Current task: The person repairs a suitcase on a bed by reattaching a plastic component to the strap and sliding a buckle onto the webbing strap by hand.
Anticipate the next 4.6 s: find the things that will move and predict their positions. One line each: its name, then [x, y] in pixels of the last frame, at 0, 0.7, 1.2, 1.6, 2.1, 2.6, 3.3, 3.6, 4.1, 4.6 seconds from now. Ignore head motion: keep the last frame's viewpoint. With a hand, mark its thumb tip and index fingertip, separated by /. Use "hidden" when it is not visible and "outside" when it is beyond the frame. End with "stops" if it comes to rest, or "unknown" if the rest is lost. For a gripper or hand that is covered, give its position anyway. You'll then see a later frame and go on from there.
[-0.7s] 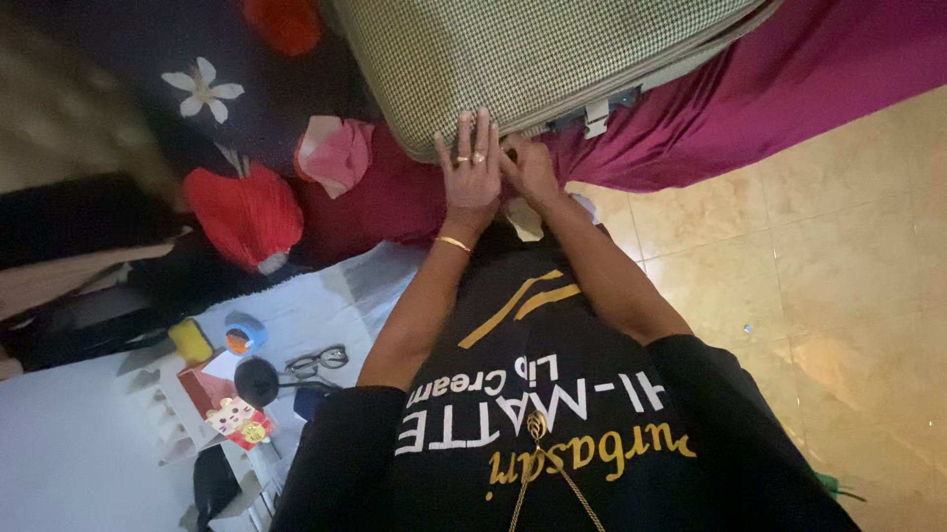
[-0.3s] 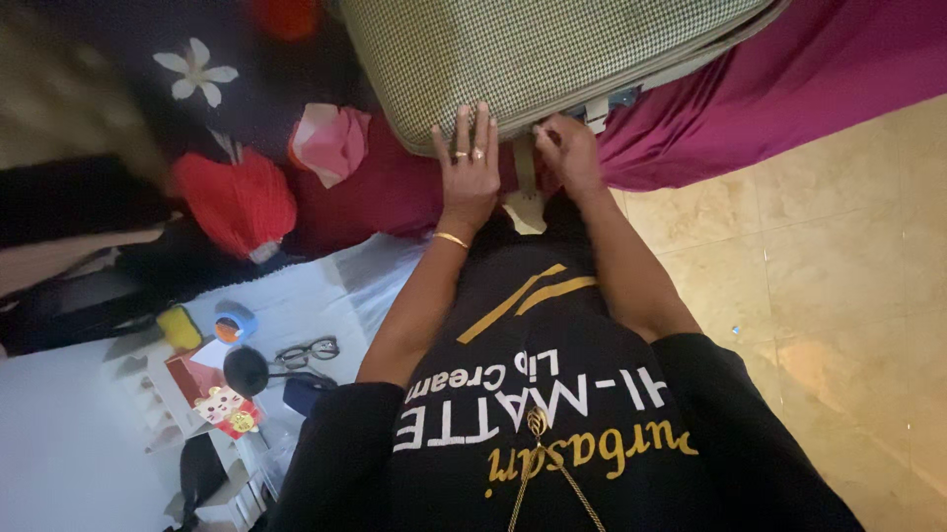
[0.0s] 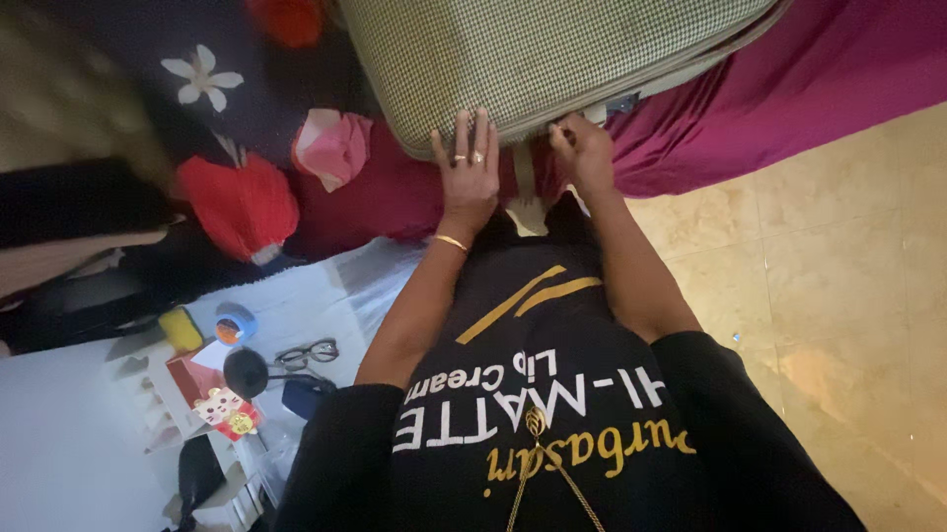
green checked fabric suitcase: [533, 52] [515, 38] [519, 35] [531, 35] [540, 34] [497, 23] [507, 28] [499, 31] [473, 51] [455, 39]
left hand: [490, 157]/[489, 125] [525, 117]/[533, 71] [525, 121]/[525, 62] [520, 126]/[523, 64] [521, 124]/[523, 63] [545, 101]/[549, 74] [572, 111]/[564, 82] [556, 109]/[547, 94] [530, 121]/[523, 107] [558, 118]/[552, 97]
right hand: [552, 130]/[562, 131] [541, 116]/[533, 131] [530, 128]/[538, 124] [537, 129]/[547, 132] [591, 111]/[596, 123] [563, 112]/[565, 110] [574, 113]/[584, 117] [571, 120]/[581, 123] [587, 116]/[594, 125] [572, 116]/[576, 126]

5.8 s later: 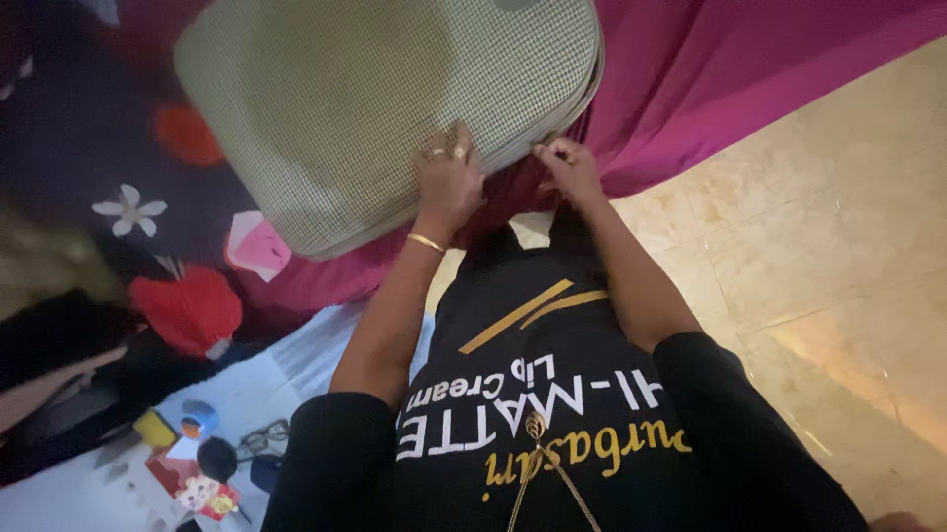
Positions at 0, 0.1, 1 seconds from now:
green checked fabric suitcase: [382, 100] [379, 103] [359, 108]
left hand: [479, 179]/[468, 158] [476, 164]/[465, 150] [481, 151]/[472, 140]
right hand: [538, 147]/[543, 163] [532, 154]/[539, 167] [541, 127]/[554, 95]

